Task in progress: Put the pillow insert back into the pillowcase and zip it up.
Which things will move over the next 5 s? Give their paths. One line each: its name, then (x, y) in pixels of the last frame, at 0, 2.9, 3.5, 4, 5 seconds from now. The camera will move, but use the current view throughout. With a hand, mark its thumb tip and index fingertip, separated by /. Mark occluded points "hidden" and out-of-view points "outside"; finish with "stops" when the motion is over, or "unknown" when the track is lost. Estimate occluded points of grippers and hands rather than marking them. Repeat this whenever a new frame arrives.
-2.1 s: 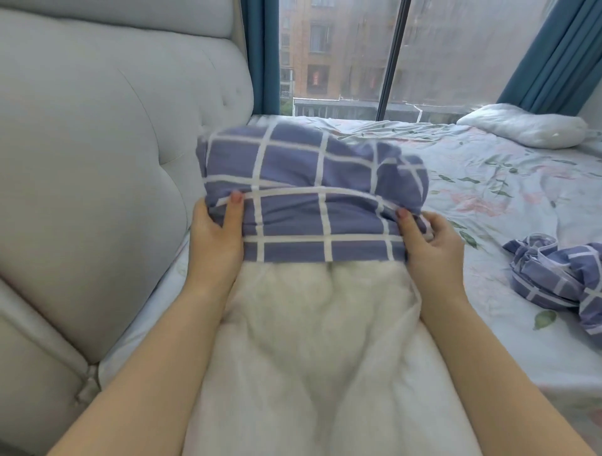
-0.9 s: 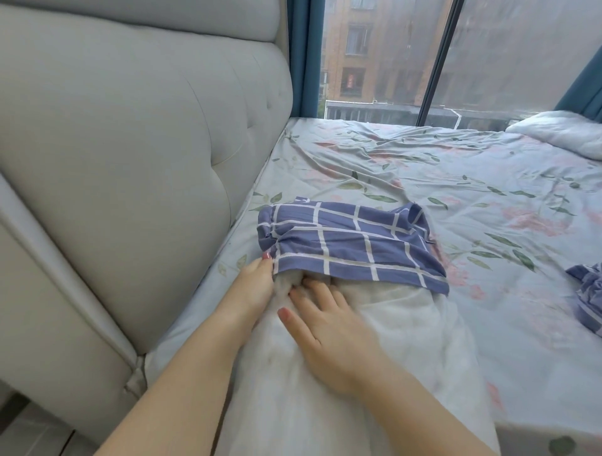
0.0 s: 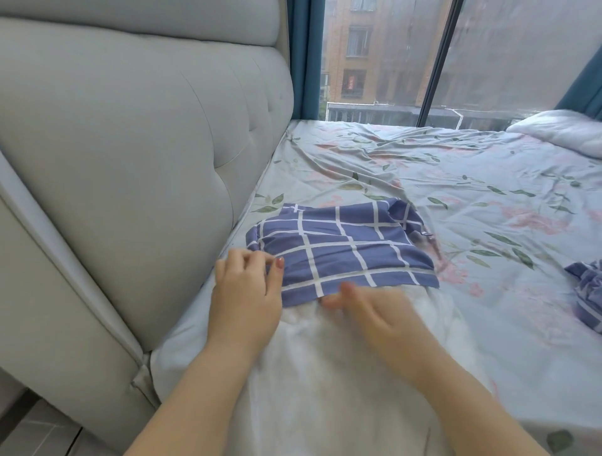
purple checked pillowcase: (340, 249) (327, 255) (328, 246) (337, 247) (344, 288)
white pillow insert: (339, 357) (354, 367) (339, 350) (339, 349) (349, 393)
left hand: (275, 259)/(275, 268) (392, 272)/(402, 315) (256, 249)/(253, 270) (239, 226)/(250, 252) (269, 265)/(250, 308)
right hand: (341, 279)/(331, 315) (408, 251)/(375, 260) (418, 259)/(398, 270) (444, 234)/(442, 282) (417, 289)/(438, 338)

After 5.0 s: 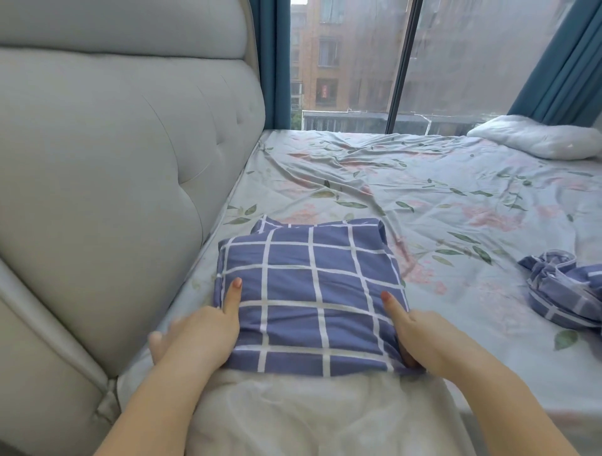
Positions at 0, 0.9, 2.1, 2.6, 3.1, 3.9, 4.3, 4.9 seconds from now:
purple checked pillowcase: (312, 296) (307, 288) (306, 290) (304, 289) (308, 289) (314, 290) (312, 267) (311, 285)
white pillow insert: (320, 400) (312, 391) (316, 392) (316, 391) (319, 390) (323, 388) (325, 392) (325, 383)
left hand: (236, 278)/(221, 322) (271, 274)/(271, 277) (271, 282)/(273, 282) (239, 267)/(236, 286) (229, 283)/(232, 290) (226, 269)/(231, 277) (201, 238)/(217, 245) (228, 290)/(230, 284)
right hand: (381, 292)/(401, 337) (355, 281)/(358, 289) (378, 272)/(382, 289) (379, 282)/(375, 282) (390, 267)/(389, 280) (396, 279)/(386, 277) (418, 241)/(412, 214) (398, 287)/(386, 282)

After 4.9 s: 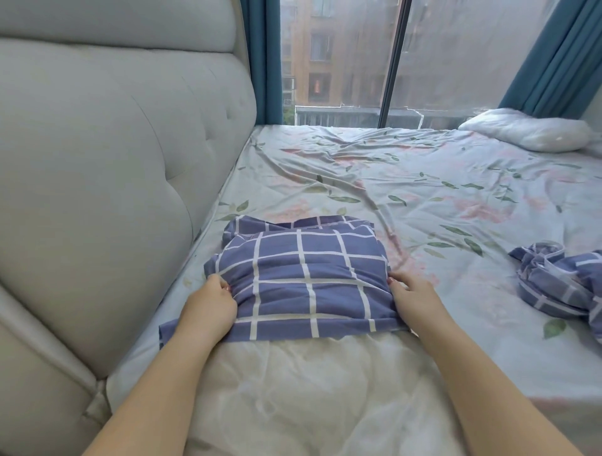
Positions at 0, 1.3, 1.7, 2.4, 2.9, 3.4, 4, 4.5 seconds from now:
purple checked pillowcase: (303, 280) (305, 283) (303, 290) (303, 266) (301, 283) (295, 278) (298, 270) (295, 278)
white pillow insert: (318, 378) (310, 386) (319, 399) (314, 384) (315, 389) (296, 385) (289, 387) (300, 386)
left hand: (219, 287)/(221, 281) (239, 263)/(238, 279) (271, 268)/(262, 295) (240, 300)/(242, 306) (251, 304)/(251, 314) (218, 269)/(225, 293) (222, 268)/(218, 283) (247, 272)/(214, 288)
right hand: (390, 280)/(378, 276) (363, 293)/(374, 309) (366, 267)/(372, 290) (362, 267)/(360, 290) (354, 265)/(353, 292) (310, 277)/(311, 284) (280, 294)/(291, 303) (356, 278)/(370, 270)

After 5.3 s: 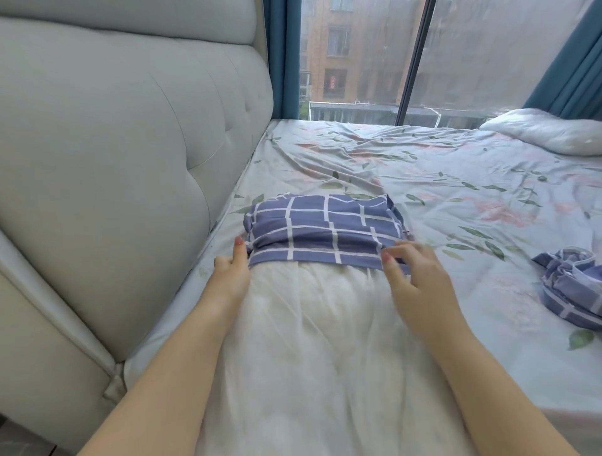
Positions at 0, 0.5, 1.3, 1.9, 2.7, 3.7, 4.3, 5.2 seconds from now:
purple checked pillowcase: (322, 231) (324, 228) (323, 247) (322, 247) (332, 236) (328, 260) (326, 268) (325, 265)
white pillow insert: (327, 338) (331, 336) (332, 356) (335, 356) (344, 346) (335, 374) stops
left hand: (238, 230)/(245, 255) (292, 259)/(293, 248) (270, 245)/(267, 272) (242, 250)/(245, 279) (238, 227)/(262, 247) (237, 251)/(248, 295) (260, 275)/(253, 319) (297, 303)/(265, 286)
right hand: (385, 259)/(379, 259) (378, 266)/(366, 259) (377, 259)/(396, 292) (401, 292)/(406, 297) (411, 272)/(418, 281) (256, 320)/(248, 288) (282, 305)/(263, 293) (400, 271)/(405, 266)

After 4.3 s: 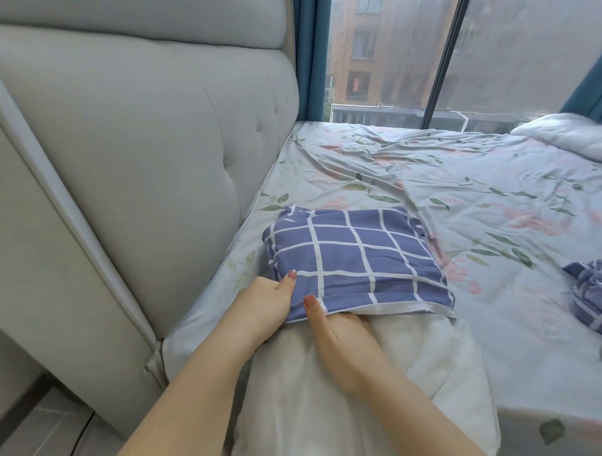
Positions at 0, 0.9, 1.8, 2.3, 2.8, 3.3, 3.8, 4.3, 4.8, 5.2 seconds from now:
purple checked pillowcase: (353, 263) (349, 262) (337, 237) (335, 230) (343, 221) (322, 237) (326, 237) (325, 240) (349, 227) (351, 222)
white pillow insert: (359, 367) (358, 368) (363, 348) (367, 344) (359, 337) (328, 348) (331, 347) (333, 345) (337, 337) (345, 341)
left hand: (289, 267)/(282, 307) (324, 295)/(291, 279) (368, 278)/(358, 288) (400, 226)/(417, 268) (405, 225)/(431, 239) (392, 280)/(401, 298) (256, 241)/(247, 249) (255, 239)/(255, 265) (280, 218)/(311, 230) (284, 220)/(322, 228)
right hand: (312, 293)/(292, 284) (423, 271)/(428, 268) (452, 263)/(421, 285) (439, 254)/(381, 260) (437, 245)/(374, 252) (399, 250)/(373, 259) (438, 252)/(419, 255) (386, 268)/(376, 298) (346, 270)/(325, 264) (322, 276)/(308, 244)

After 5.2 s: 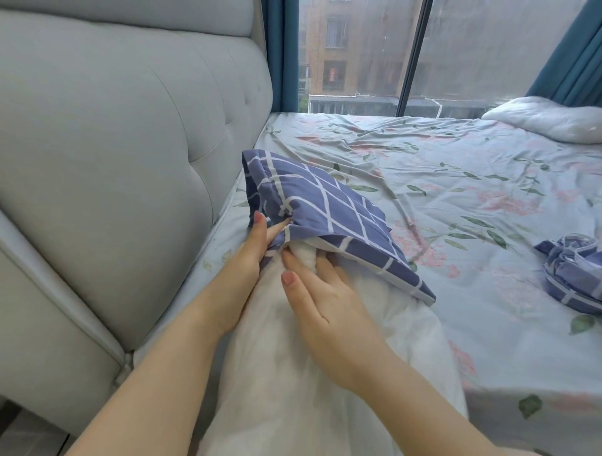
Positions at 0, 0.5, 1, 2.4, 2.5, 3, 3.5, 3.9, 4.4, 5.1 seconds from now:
purple checked pillowcase: (325, 214) (324, 237) (308, 243) (295, 242) (295, 242) (297, 244) (316, 248) (322, 251) (330, 223) (332, 241)
white pillow insert: (325, 338) (326, 353) (315, 355) (327, 356) (327, 356) (324, 354) (329, 353) (326, 356) (338, 341) (337, 351)
left hand: (254, 216)/(297, 222) (263, 236)/(305, 280) (264, 236)/(276, 263) unknown
right hand: (294, 273)/(281, 239) (303, 257)/(302, 243) (340, 250)/(322, 290) unknown

